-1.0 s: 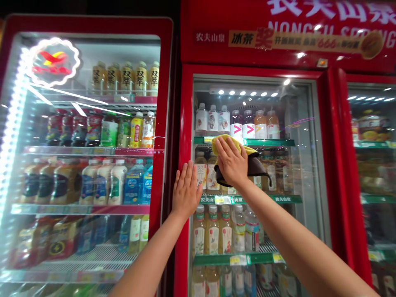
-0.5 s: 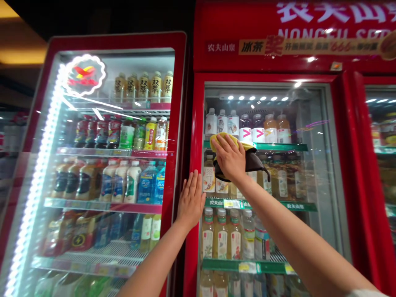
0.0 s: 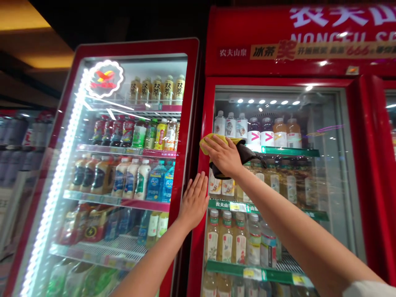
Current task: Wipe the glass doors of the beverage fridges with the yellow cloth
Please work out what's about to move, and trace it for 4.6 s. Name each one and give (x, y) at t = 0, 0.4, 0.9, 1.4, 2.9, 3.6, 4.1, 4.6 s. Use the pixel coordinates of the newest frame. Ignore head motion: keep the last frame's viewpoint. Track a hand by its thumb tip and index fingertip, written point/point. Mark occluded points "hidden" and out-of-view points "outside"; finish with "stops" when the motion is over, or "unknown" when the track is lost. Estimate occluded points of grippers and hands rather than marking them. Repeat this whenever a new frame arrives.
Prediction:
yellow and dark grey cloth: (228, 154) (226, 163) (223, 162) (227, 197) (243, 145) (269, 158) (291, 159) (312, 150)
left hand: (207, 195)/(207, 178) (201, 198)/(202, 181) (200, 197)/(198, 178) (198, 202)/(197, 182) (212, 165)/(213, 148) (214, 165)/(219, 148) (237, 163)/(243, 144) (258, 162)/(265, 144)
right hand: (210, 155)/(202, 147) (207, 163)/(198, 157) (205, 165)/(196, 162) (207, 202)/(197, 198) (225, 145)/(218, 134) (249, 153)/(247, 137) (271, 155)/(270, 139) (290, 147)/(290, 130)

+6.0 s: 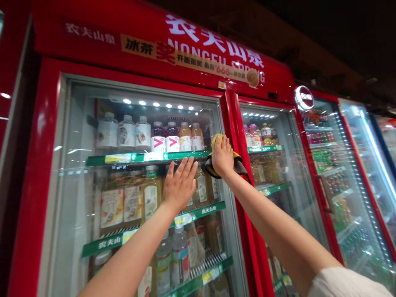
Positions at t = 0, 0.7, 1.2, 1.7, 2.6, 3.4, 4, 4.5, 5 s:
yellow and dark grey cloth: (224, 158) (244, 165) (239, 147) (238, 141) (224, 147) (226, 143) (215, 143) (210, 150) (188, 155)
left hand: (194, 180)/(199, 161) (200, 172)/(204, 153) stops
right hand: (216, 151)/(217, 139) (232, 161)/(226, 151) (227, 143)/(222, 134) (228, 136)/(221, 126) (213, 141)/(208, 129) (216, 137)/(206, 129) (201, 137)/(196, 126) (195, 145)/(187, 137) (169, 153)/(158, 144)

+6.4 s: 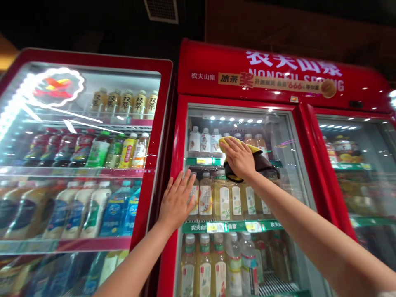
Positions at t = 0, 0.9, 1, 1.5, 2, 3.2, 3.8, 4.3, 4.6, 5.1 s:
yellow and dark grey cloth: (244, 158) (210, 148) (205, 153) (195, 148) (223, 160) (310, 208) (338, 223) (383, 253) (370, 249) (376, 254)
red-framed glass fridge door: (362, 202) (362, 202) (362, 202) (362, 202) (362, 202) (362, 202) (362, 202) (362, 202) outside outside
left hand: (193, 194)/(195, 175) (191, 201)/(192, 182) (190, 203)/(190, 183) (187, 211)/(184, 191) (189, 203)/(187, 184) (260, 207)/(269, 189) (293, 227)/(304, 207) (342, 251)/(354, 228) (358, 252)/(358, 221) (359, 255)/(352, 229)
right hand: (225, 153)/(218, 144) (191, 145)/(185, 136) (187, 153)/(178, 146) (177, 147)/(171, 144) (204, 161)/(199, 148) (294, 196)/(289, 178) (311, 215)/(295, 203) (378, 245)/(361, 222) (360, 231)/(347, 216) (359, 222)/(351, 224)

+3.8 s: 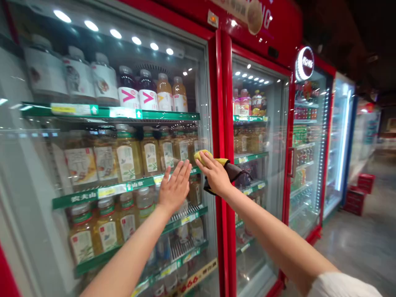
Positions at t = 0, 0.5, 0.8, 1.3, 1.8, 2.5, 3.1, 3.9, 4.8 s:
yellow and dark grey cloth: (220, 172) (238, 185) (236, 183) (236, 186) (255, 191) (378, 219) outside outside outside
red-framed glass fridge door: (259, 180) (259, 180) (259, 180) (259, 176) (266, 174) (315, 199) (358, 186) (347, 154) (333, 113)
left hand: (186, 183)/(192, 166) (217, 190)/(225, 174) (227, 188)/(232, 167) (227, 190)/(229, 174) (239, 176)/(236, 162) (335, 204)/(346, 176) outside outside (387, 84)/outside
right hand: (204, 169)/(193, 161) (239, 180)/(233, 168) (234, 173)/(232, 164) (233, 168)/(231, 169) (252, 173)/(247, 172) (380, 188)/(366, 178) outside outside outside

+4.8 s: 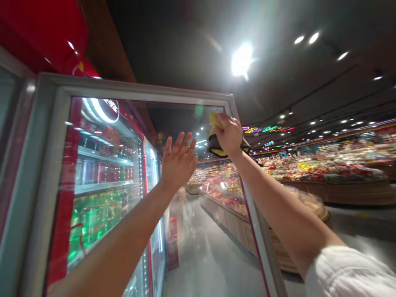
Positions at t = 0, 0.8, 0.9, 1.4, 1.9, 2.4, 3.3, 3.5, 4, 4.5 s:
yellow and dark grey cloth: (221, 136) (221, 139) (220, 148) (236, 157) (241, 153) (240, 145) (239, 142) (241, 154) (237, 134) (233, 146)
left hand: (197, 158)/(199, 140) (196, 155)/(197, 136) (197, 155)/(197, 137) (199, 162)/(202, 146) (210, 158)/(212, 144) (208, 159)/(212, 143) (207, 160)/(213, 143) (209, 160)/(214, 143) stops
right hand: (217, 129)/(216, 118) (221, 136)/(216, 124) (218, 142)/(212, 130) (230, 151)/(224, 140) (233, 144)/(226, 135) (235, 139)/(230, 126) (233, 138)/(230, 127) (236, 146)/(232, 135) (235, 128)/(228, 119) (225, 141)/(220, 131)

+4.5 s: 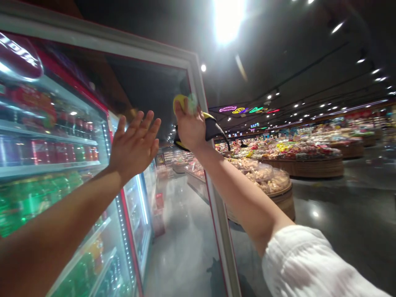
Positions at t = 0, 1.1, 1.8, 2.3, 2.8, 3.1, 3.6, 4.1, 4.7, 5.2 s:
yellow and dark grey cloth: (192, 123) (171, 117) (169, 129) (175, 121) (155, 124) (131, 131) (107, 125) (79, 125) (19, 110) outside
left hand: (158, 139)/(161, 120) (133, 144)/(134, 117) (80, 163)/(74, 128) (46, 164)/(38, 132) (46, 168)/(29, 134) (32, 170)/(26, 135) outside outside outside outside
right hand: (181, 116)/(176, 103) (144, 112)/(149, 91) (153, 124)/(142, 106) (158, 115)/(152, 98) (135, 115)/(125, 100) (104, 124)/(82, 112) (70, 117)/(51, 109) (31, 120)/(7, 109) outside outside

